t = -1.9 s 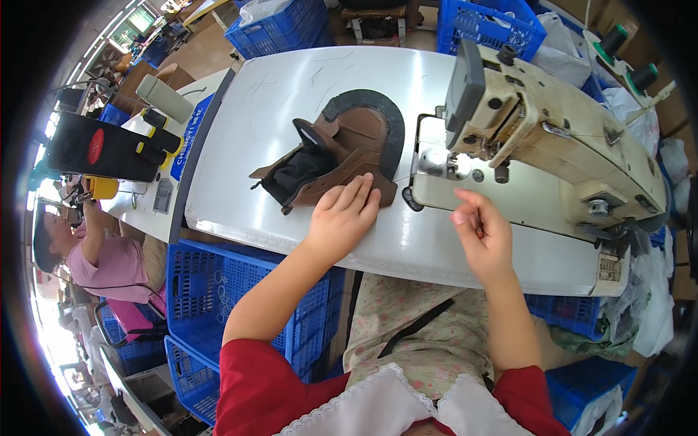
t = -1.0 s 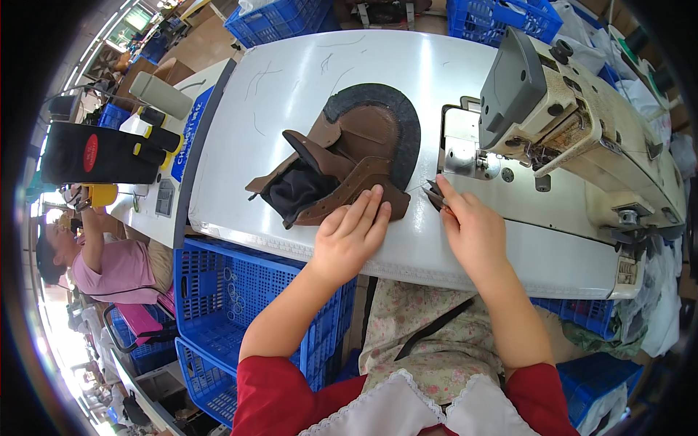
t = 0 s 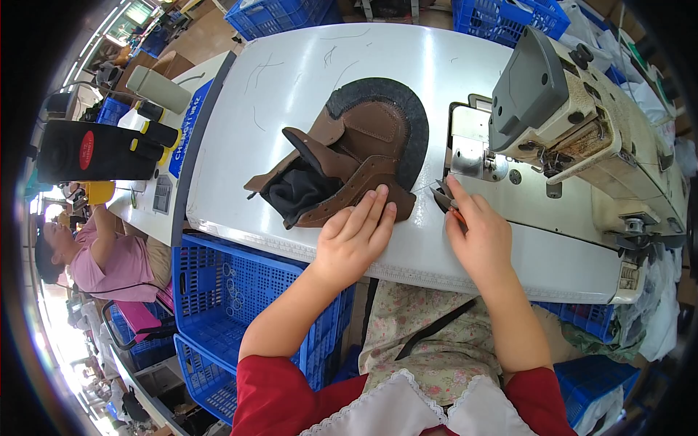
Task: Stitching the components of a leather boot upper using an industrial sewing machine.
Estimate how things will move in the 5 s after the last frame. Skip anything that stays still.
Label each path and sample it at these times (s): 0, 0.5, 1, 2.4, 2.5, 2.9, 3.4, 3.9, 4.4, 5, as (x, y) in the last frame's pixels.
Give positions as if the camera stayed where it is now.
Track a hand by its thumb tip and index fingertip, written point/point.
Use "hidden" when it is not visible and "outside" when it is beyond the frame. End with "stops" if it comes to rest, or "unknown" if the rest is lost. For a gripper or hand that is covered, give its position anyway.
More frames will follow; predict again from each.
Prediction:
brown leather boot upper with black toe rim: (344, 156) (344, 157) (341, 154) (338, 253) (348, 258) (369, 277) (368, 279) (320, 252) (306, 250) (312, 252)
orange-handled thread snips: (449, 204) (449, 204) (439, 200) (525, 255) (512, 262) (516, 288) (515, 290) (502, 320) (458, 369) (461, 361)
left hand: (376, 226)/(390, 207) (377, 228)/(389, 207) (377, 225)/(389, 206) (263, 373)/(256, 319) (275, 378)/(274, 332) (299, 383)/(305, 331) (301, 381)/(310, 319) (271, 362)/(245, 324) (262, 360)/(237, 319) (265, 363)/(240, 317)
right hand: (453, 215)/(450, 180) (453, 215)/(449, 180) (450, 218)/(442, 183) (479, 282)/(468, 238) (468, 294)/(455, 245) (465, 323)/(458, 272) (463, 327)/(457, 275) (488, 336)/(489, 306) (473, 376)/(468, 359) (476, 373)/(471, 354)

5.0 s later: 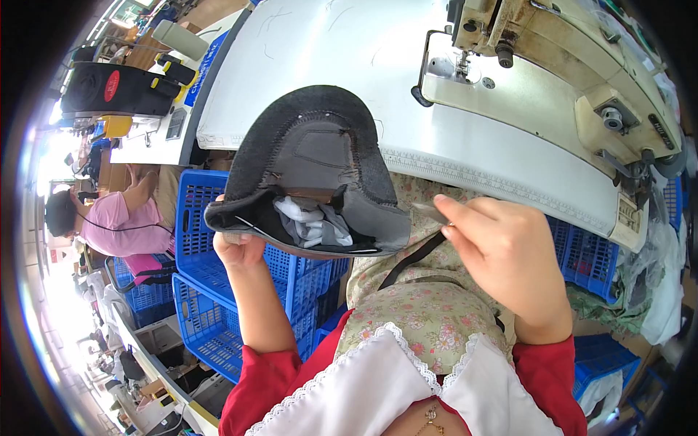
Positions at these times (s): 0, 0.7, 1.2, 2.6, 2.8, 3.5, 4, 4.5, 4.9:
brown leather boot upper with black toe rim: (310, 180) (284, 184) (277, 236) (224, 248) stops
orange-handled thread snips: (436, 215) (433, 216) (485, 156) hidden (518, 186) (619, 212) (625, 216) stops
brown leather boot upper: hidden hidden hidden hidden (268, 369) (427, 266) (432, 310) (476, 267) (453, 276)
left hand: (244, 244)/(228, 192) (226, 260)/(219, 203) (245, 283)/(238, 268) (264, 392)/(268, 399) (201, 375)/(212, 376) (300, 141)/(336, 201) (531, 229)/(476, 236) (425, 209)/(440, 173) (410, 237)/(415, 205)
right hand: (456, 234)/(447, 206) (452, 234)/(442, 210) (487, 170)/(482, 143) (479, 134)/(476, 110) (512, 195)/(512, 161) (616, 218)/(623, 197) (447, 293)/(424, 277) (483, 234)/(446, 217) (448, 286)/(435, 259)

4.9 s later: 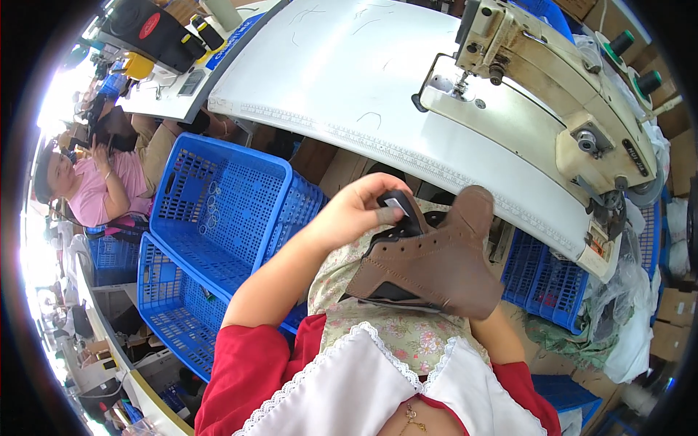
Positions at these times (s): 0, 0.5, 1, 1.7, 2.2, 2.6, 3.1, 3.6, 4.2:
brown leather boot upper: (431, 259) (437, 236) (438, 257) (401, 247) (426, 192) (403, 201) (388, 193) (486, 187) (440, 200)
curved dark gray strip: hidden hidden hidden hidden hidden hidden (656, 276) (579, 244) (530, 240)
left hand: (396, 217)/(407, 190) (361, 256)/(383, 207) (383, 230)/(398, 197) (393, 198)/(407, 195) (434, 165)/(443, 165) (405, 155)/(410, 157) (385, 144)/(391, 144) (437, 158)/(461, 140) (368, 176)/(401, 139)
right hand: (426, 264)/(417, 236) (425, 260)/(422, 238) (421, 265)/(422, 240) (416, 274)/(415, 241) (614, 230)/(611, 226) (616, 219)/(620, 221) (654, 272)/(658, 275) (572, 250)/(585, 230) (503, 241)/(531, 217)

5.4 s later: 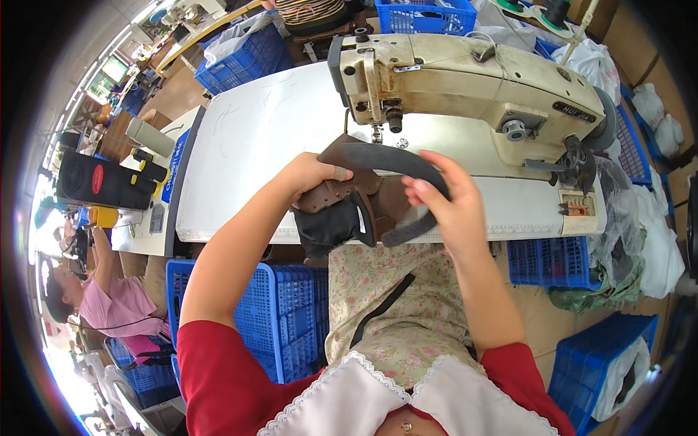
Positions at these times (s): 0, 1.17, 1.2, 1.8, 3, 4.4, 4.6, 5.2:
curved dark gray strip: (428, 174) (411, 218) (410, 216) (418, 210) (403, 218) (405, 204) stops
left hand: (348, 177)/(339, 174) (355, 166)/(336, 160) (354, 164)/(335, 159) (359, 156)/(345, 158) (360, 156)/(346, 159) (355, 148)/(345, 144) (353, 149)/(344, 146) (348, 146)/(342, 143)
right hand: (417, 181)/(418, 154) (385, 186)/(389, 179) (384, 184)/(389, 178) (401, 165)/(404, 158) (390, 165)/(392, 164) (396, 151)/(393, 151) (395, 150)/(391, 149) (396, 145)/(392, 143)

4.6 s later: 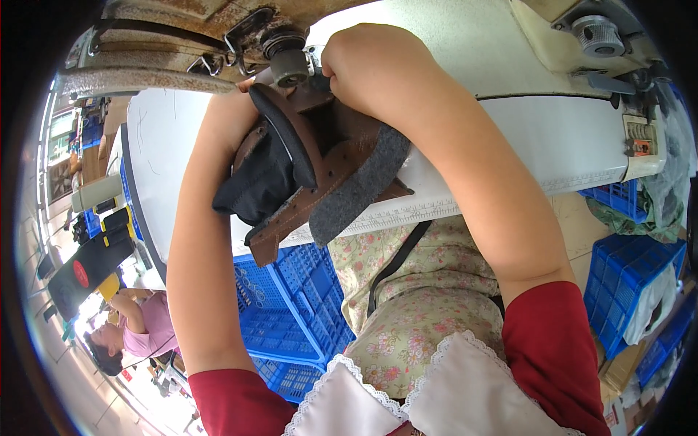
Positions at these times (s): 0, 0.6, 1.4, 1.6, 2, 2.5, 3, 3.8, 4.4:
left hand: (285, 91)/(276, 87) (278, 88)/(273, 84) (272, 93)/(267, 87) (271, 92)/(265, 90) (280, 89)/(277, 88) (289, 83)/(281, 82) (294, 85)/(279, 81) (279, 115)/(267, 120) (296, 117)/(276, 106)

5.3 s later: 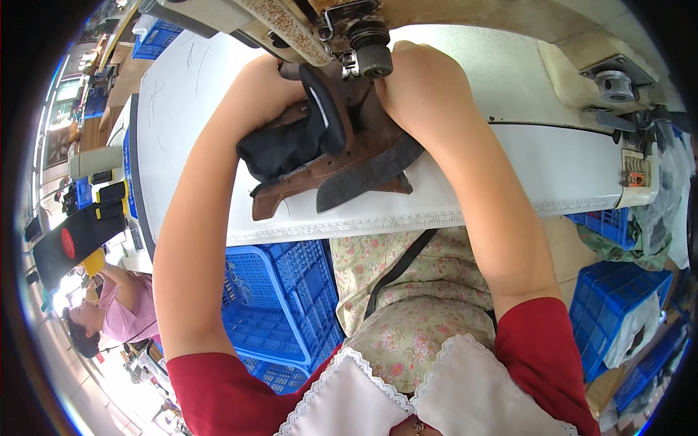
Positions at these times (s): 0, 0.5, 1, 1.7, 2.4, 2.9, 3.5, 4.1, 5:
brown leather boot upper: (325, 133) (318, 124) (309, 124) (298, 123) (293, 114) (287, 97) (275, 87) (275, 84) (270, 65)
curved dark gray strip: (401, 155) (396, 149) (401, 124) (398, 102) (397, 116) (392, 113) (376, 109) (385, 115) (362, 112)
left hand: (311, 88)/(306, 70) (304, 73)/(299, 57) (335, 233)/(339, 223) (379, 127)/(364, 98) (385, 133)/(371, 101) (374, 125)/(366, 97) (355, 123)/(356, 97) (342, 127)/(352, 97) (322, 112)/(341, 84)
right hand: (380, 72)/(395, 74) (385, 81)/(388, 76) (424, 108)/(400, 86) (405, 105)/(384, 85) (416, 115)/(383, 89) (412, 112)/(381, 88) (393, 112)/(369, 87) (411, 109)/(379, 91) (388, 115)/(366, 90)

